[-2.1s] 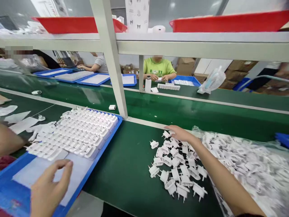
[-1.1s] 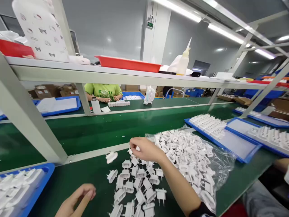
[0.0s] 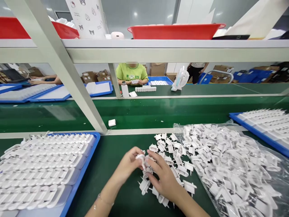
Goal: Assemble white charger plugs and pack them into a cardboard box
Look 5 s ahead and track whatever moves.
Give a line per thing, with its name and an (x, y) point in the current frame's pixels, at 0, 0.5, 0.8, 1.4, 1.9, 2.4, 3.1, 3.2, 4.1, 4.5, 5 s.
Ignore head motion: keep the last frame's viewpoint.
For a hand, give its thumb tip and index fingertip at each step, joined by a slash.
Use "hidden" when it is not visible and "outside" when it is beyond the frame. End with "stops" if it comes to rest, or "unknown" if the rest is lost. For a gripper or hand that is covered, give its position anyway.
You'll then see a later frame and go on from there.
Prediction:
white two-pin plug cap: (142, 160) (161, 156) (166, 153) (149, 154) (132, 141) (132, 141) (129, 143) (127, 151) (107, 182) (100, 196) (86, 209)
white charger body: (112, 123) (112, 123) (125, 120) (123, 145) (113, 148) (108, 143) (107, 177) outside hidden hidden outside
left hand: (142, 157)/(140, 156) (138, 130)/(136, 127) (128, 122)/(125, 118) (135, 146)/(134, 140) (135, 146)/(133, 144) (132, 143)/(132, 143) (129, 153)/(131, 145) (125, 161)/(129, 150) (104, 214)/(99, 183) outside/(100, 205) outside
right hand: (152, 171)/(147, 158) (164, 158)/(162, 156) (167, 153)/(164, 151) (150, 154)/(148, 152) (134, 141)/(132, 141) (135, 142)/(135, 142) (133, 149)/(132, 137) (131, 173)/(130, 141) (123, 208)/(109, 188) outside/(105, 206) outside/(114, 206)

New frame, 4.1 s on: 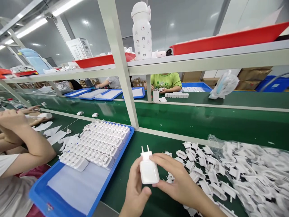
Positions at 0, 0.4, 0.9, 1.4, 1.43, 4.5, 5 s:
white two-pin plug cap: (146, 156) (144, 161) (136, 164) (111, 173) (106, 175) hidden hidden
white charger body: (149, 172) (148, 177) (141, 181) (124, 178) (119, 178) hidden hidden
left hand: (143, 176)/(139, 157) (149, 193)/(141, 168) (142, 200)/(131, 171) (121, 187)/(111, 180) (116, 185)/(105, 182) unknown
right hand: (155, 180)/(148, 159) (154, 187)/(147, 166) (153, 186)/(152, 170) (163, 161)/(159, 162) (163, 161)/(160, 164) unknown

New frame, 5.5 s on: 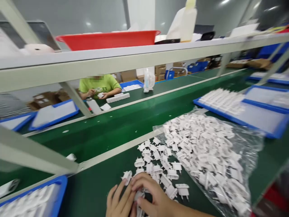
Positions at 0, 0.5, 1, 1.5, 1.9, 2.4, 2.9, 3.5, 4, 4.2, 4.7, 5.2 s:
white charger body: (71, 158) (71, 158) (90, 162) (108, 166) (101, 181) (98, 184) (96, 187) (87, 201) outside hidden hidden hidden
white two-pin plug cap: hidden hidden hidden (145, 157) (145, 158) (136, 154) (120, 166) (120, 170) (117, 190) outside hidden hidden
white charger body: (8, 188) (8, 188) (8, 188) (8, 188) (8, 188) (8, 188) (8, 188) (8, 188) (8, 188) (8, 188) (8, 188) (102, 158)
left hand: (130, 199)/(137, 189) (134, 204)/(142, 190) (95, 154)/(89, 148) (119, 164)/(118, 154) (122, 172)/(123, 163) (124, 171)/(124, 166) (124, 171)/(123, 167) (120, 171)/(122, 171) (121, 208)/(115, 197) outside unknown
right hand: (140, 198)/(134, 190) (140, 194)/(134, 194) (153, 165)/(149, 158) (153, 158)/(143, 158) (148, 160)/(144, 161) (134, 155)/(136, 153) (121, 166)/(118, 165) (122, 169)/(125, 170) (120, 197)/(111, 185) (121, 200)/(108, 180) (136, 159)/(133, 150) (144, 154)/(140, 152)

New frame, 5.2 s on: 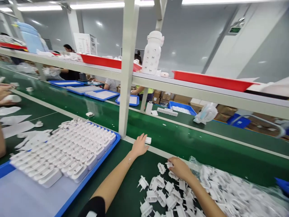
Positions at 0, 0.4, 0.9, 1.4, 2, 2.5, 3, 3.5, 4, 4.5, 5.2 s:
white charger body: (148, 140) (153, 141) (148, 153) (147, 153) (147, 155) (148, 154) (147, 154) (148, 151) (147, 157) (129, 182) (46, 194)
white two-pin plug cap: (170, 165) (169, 162) (162, 153) (148, 146) (149, 151) (149, 151) (148, 152) (149, 150) (146, 150) (132, 167) (37, 200)
left hand: (147, 146)/(147, 137) (153, 141)/(155, 139) (149, 157)/(149, 151) (148, 150)/(150, 145) (148, 159)/(146, 157) (148, 158)/(147, 156) (148, 159)/(147, 156) (149, 155)/(149, 154) (147, 158)/(149, 152) (131, 172)/(134, 176) (51, 203)/(31, 209)
right hand: (171, 167)/(167, 162) (171, 165)/(168, 161) (161, 153)/(163, 150) (148, 148)/(147, 144) (150, 151)/(149, 151) (151, 152)/(149, 152) (152, 154)/(151, 154) (152, 153)/(151, 153) (151, 155)/(150, 149) (149, 172)/(144, 164) (143, 164)/(142, 173)

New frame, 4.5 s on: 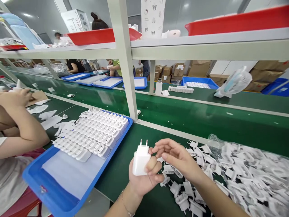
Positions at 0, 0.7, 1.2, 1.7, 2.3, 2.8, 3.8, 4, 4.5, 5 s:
white charger body: (141, 163) (78, 170) (84, 159) (88, 155) hidden hidden hidden hidden hidden hidden
white two-pin plug cap: (143, 149) (71, 174) (84, 156) (85, 153) hidden hidden hidden hidden hidden hidden
white charger body: (138, 112) (138, 112) (138, 112) (151, 113) (155, 129) (144, 127) (142, 124) (143, 124) (147, 123) (149, 122)
white two-pin plug cap: hidden hidden hidden hidden (176, 145) (170, 136) (161, 137) stops
left hand: (145, 153)/(147, 156) (86, 174)/(74, 177) (89, 164)/(81, 172) (125, 167)/(126, 167) (159, 143)/(159, 137) (159, 142)/(160, 137) (160, 142)/(160, 139) (160, 142)/(160, 139) (160, 142)/(160, 138) (159, 139)/(160, 139)
right hand: (162, 153)/(157, 146) (156, 145)/(156, 152) (158, 124)/(158, 125) (153, 119)/(154, 116) (181, 145)/(174, 138) (171, 137)/(171, 136) (163, 137)/(161, 136) (164, 137)/(161, 137) stops

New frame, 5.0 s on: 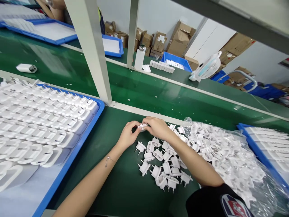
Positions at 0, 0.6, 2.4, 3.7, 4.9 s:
white charger body: (142, 128) (90, 183) hidden hidden hidden
white two-pin plug cap: (143, 125) (91, 166) hidden hidden hidden
left hand: (140, 128)/(141, 127) (90, 179)/(85, 169) (196, 175)/(209, 142) (179, 131)/(172, 150) (182, 140)/(173, 154)
right hand: (145, 126)/(144, 126) (150, 146)/(141, 142) (209, 153)/(202, 152) (207, 157)/(194, 160) (216, 158)/(211, 169)

